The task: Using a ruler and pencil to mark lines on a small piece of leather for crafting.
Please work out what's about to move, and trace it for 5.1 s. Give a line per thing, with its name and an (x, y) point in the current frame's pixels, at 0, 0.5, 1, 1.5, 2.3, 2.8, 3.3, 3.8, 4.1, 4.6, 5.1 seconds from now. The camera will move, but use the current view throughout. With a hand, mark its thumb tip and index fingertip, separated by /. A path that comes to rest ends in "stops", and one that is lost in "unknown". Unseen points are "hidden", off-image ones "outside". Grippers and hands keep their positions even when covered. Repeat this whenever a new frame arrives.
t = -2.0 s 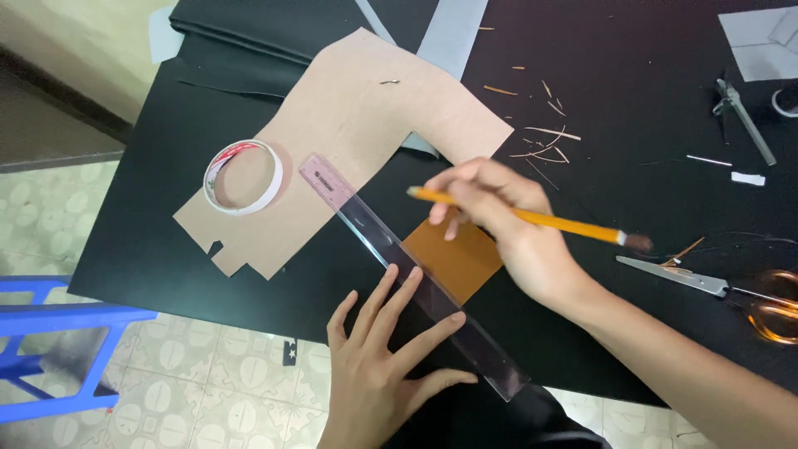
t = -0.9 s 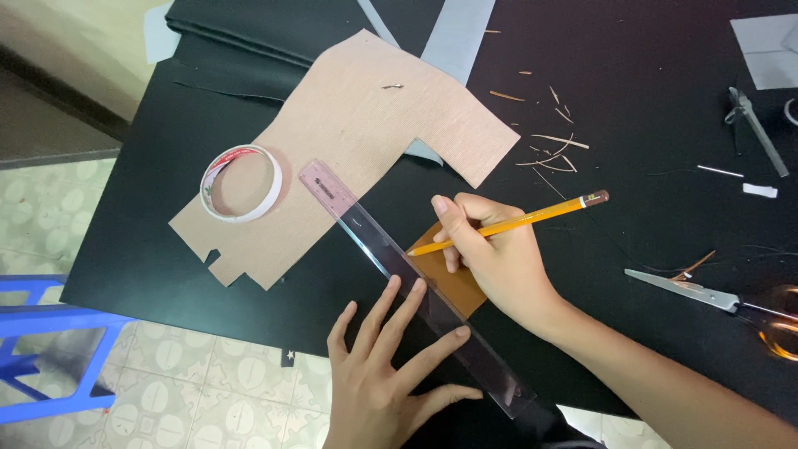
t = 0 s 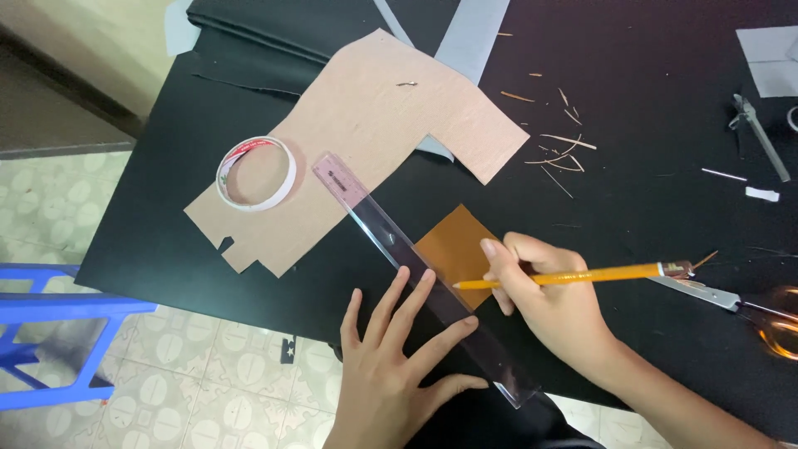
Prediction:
yellow pencil: (574, 277) (597, 301) (531, 259) (516, 255) (660, 335) (526, 329) (537, 307) (538, 319) (538, 315) (606, 310) (651, 315)
translucent pink ruler: (423, 277) (423, 278) (421, 278) (418, 278) (424, 283) (408, 313) (337, 308) (340, 295) (347, 291) (374, 287) (400, 287)
small orange-brown leather square: (461, 257) (461, 257) (461, 257) (461, 257) (461, 257) (454, 289) (447, 282) (450, 280) (450, 277) (466, 265) (466, 265)
left hand: (487, 376)/(475, 312) (487, 376)/(475, 313) (486, 378)/(472, 315) (483, 376)/(469, 314) (488, 375)/(473, 317) (459, 379)/(453, 350) (366, 384)/(374, 353) (374, 412)/(379, 383) (377, 396)/(382, 375) (394, 382)/(406, 366) (413, 379)/(427, 363)
right hand: (487, 249)/(505, 297) (507, 271)/(514, 316) (453, 234)/(476, 276) (438, 224)/(465, 267) (594, 277)/(573, 309) (464, 331)/(483, 293) (481, 293)/(489, 279) (480, 314)/(494, 286) (474, 341)/(499, 281) (543, 299)/(566, 269) (600, 268)/(604, 270)

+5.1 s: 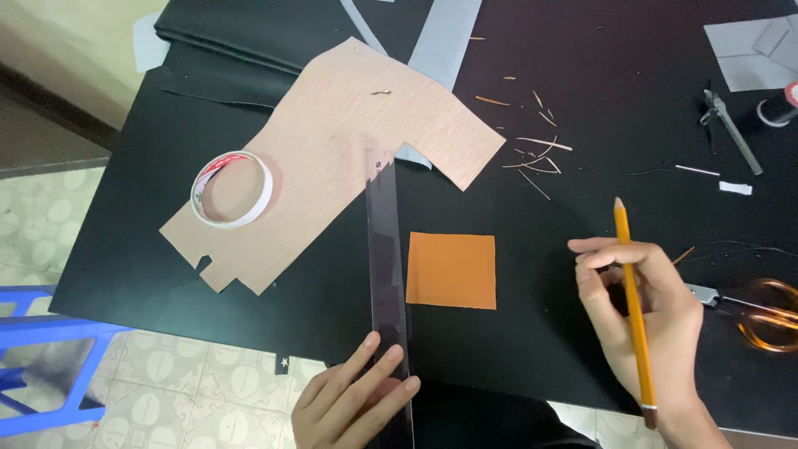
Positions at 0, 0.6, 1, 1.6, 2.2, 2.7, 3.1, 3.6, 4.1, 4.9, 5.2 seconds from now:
yellow pencil: (635, 312) (471, 368) (587, 353) (572, 338) (516, 336) (513, 329) (506, 286) (504, 249) (499, 249) (490, 255) (489, 253)
translucent pink ruler: (388, 294) (339, 295) (331, 294) (340, 304) (418, 295) (407, 294) (413, 295) (412, 281) (427, 290) (418, 280) (424, 273)
small orange-brown leather square: (451, 271) (441, 302) (504, 329) (477, 269) (458, 278) (457, 272) (459, 241) (464, 239) (460, 239) stops
left hand: (405, 387)/(417, 371) (360, 381)/(375, 374) (361, 387)/(367, 361) (368, 392)/(376, 370) (433, 365)/(458, 337) (408, 359)/(417, 302) outside/(475, 352) (489, 424)/(476, 331) (495, 415)/(481, 325) (490, 409)/(483, 359) (489, 404)/(491, 357)
right hand: (583, 267)/(587, 269) (425, 402)/(415, 325) (531, 321)/(525, 318) (501, 318)/(494, 309) (471, 328)/(460, 288) (468, 317)/(461, 281) (448, 292)/(457, 248) (468, 232)/(456, 220) (464, 231)/(449, 229) (445, 257)/(439, 231) (447, 259)/(439, 226)

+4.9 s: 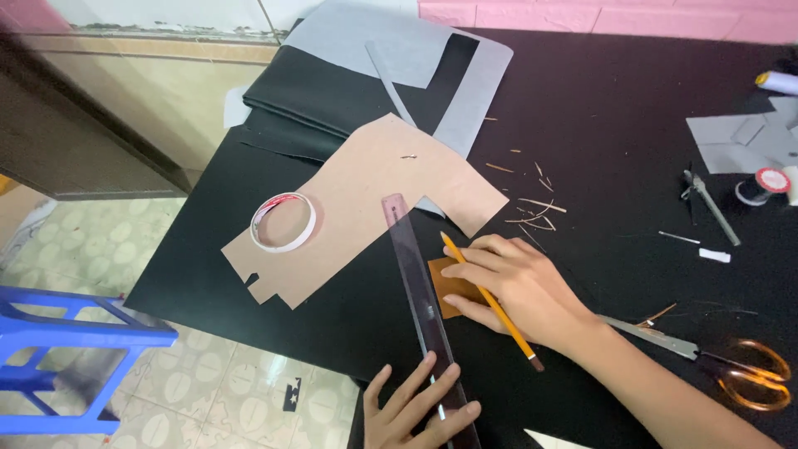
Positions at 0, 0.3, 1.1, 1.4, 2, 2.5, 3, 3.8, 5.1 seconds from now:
left hand: (484, 445)/(479, 395) (484, 443)/(487, 394) (457, 328)/(421, 253) (457, 331)/(423, 254) (455, 328)/(423, 250) (456, 328)/(419, 247) (458, 331)/(420, 249) (454, 315)/(418, 249) (454, 423)/(463, 401)

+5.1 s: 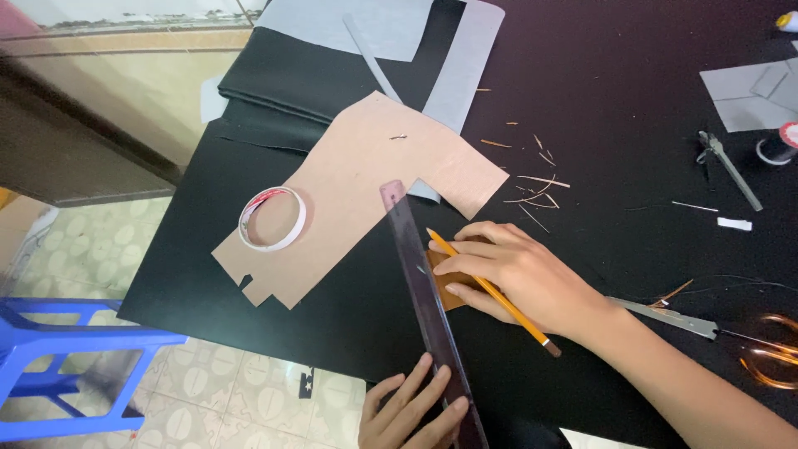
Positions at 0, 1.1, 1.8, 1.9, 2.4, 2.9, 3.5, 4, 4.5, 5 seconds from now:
yellow pencil: (493, 292) (496, 289) (495, 288) (495, 288) (496, 287) (546, 239) (517, 234) (519, 234) stops
left hand: (461, 415)/(468, 394) (452, 300)/(422, 234) (452, 301)/(424, 238) stops
right hand: (455, 289)/(437, 276) (458, 291)/(441, 274) (457, 291)/(438, 273) (457, 290)/(440, 273) (457, 290)/(439, 271) (507, 200)/(459, 198) (462, 219)/(454, 253) (464, 215)/(455, 253) (462, 218)/(455, 252) (462, 223)/(468, 268)

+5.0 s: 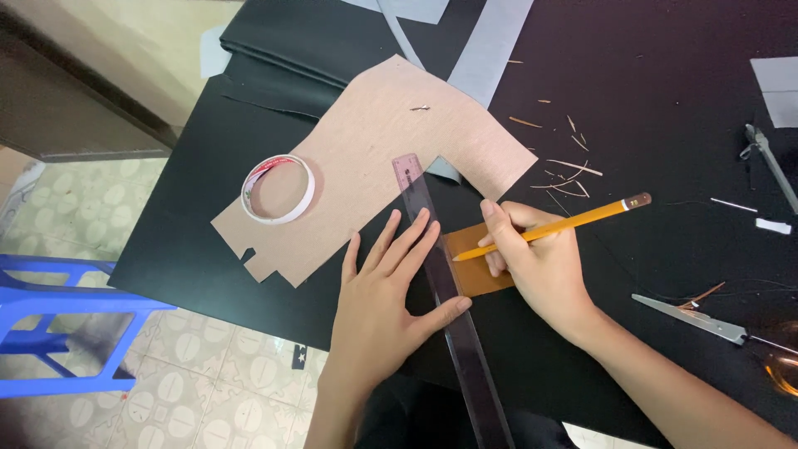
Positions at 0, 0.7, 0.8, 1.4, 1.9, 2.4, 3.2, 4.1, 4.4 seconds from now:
yellow pencil: (552, 229) (583, 209) (581, 211) (549, 226) (546, 230) (548, 230) (549, 228) (547, 254) (540, 252)
right hand: (487, 209)/(488, 257) (549, 169)/(514, 204) (548, 172)/(513, 208) (492, 201)/(474, 238) (486, 209)/(471, 240) (486, 209)/(472, 240) (485, 213)/(474, 252) (473, 232)/(494, 273) (468, 228)/(500, 266)

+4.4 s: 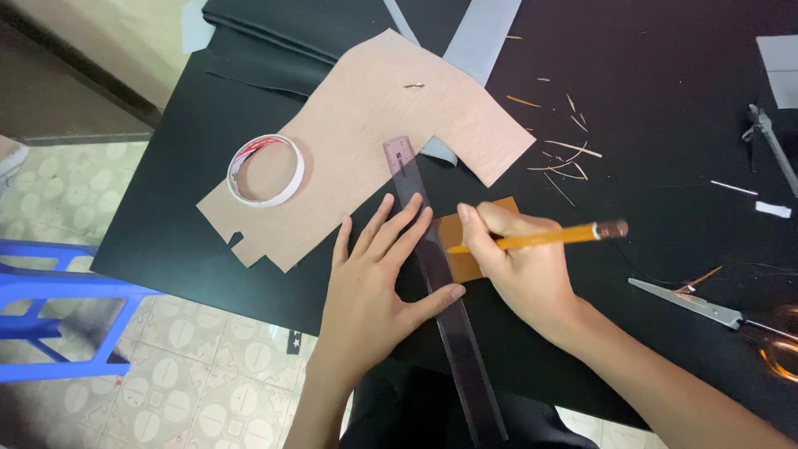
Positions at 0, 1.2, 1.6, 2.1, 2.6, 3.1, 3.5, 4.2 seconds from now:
yellow pencil: (537, 239) (523, 224) (672, 165) (555, 206) (533, 213) (533, 212) (635, 147) (650, 143)
translucent pink ruler: (443, 286) (444, 289) (426, 289) (420, 288) (405, 279) (396, 271) (395, 268) (396, 263)
left hand: (462, 288)/(433, 210) (463, 289)/(434, 211) (443, 281)/(422, 205) (438, 279)/(418, 205) (419, 272)/(404, 206) (412, 265)/(401, 206) (410, 261)/(399, 207) (410, 257)/(396, 206)
right hand: (463, 214)/(496, 254) (454, 205)/(470, 242) (623, 111)/(604, 128) (498, 249)/(502, 210) (494, 272)/(498, 230) (493, 265)/(503, 228) (571, 134)/(587, 128) (592, 118)/(606, 121)

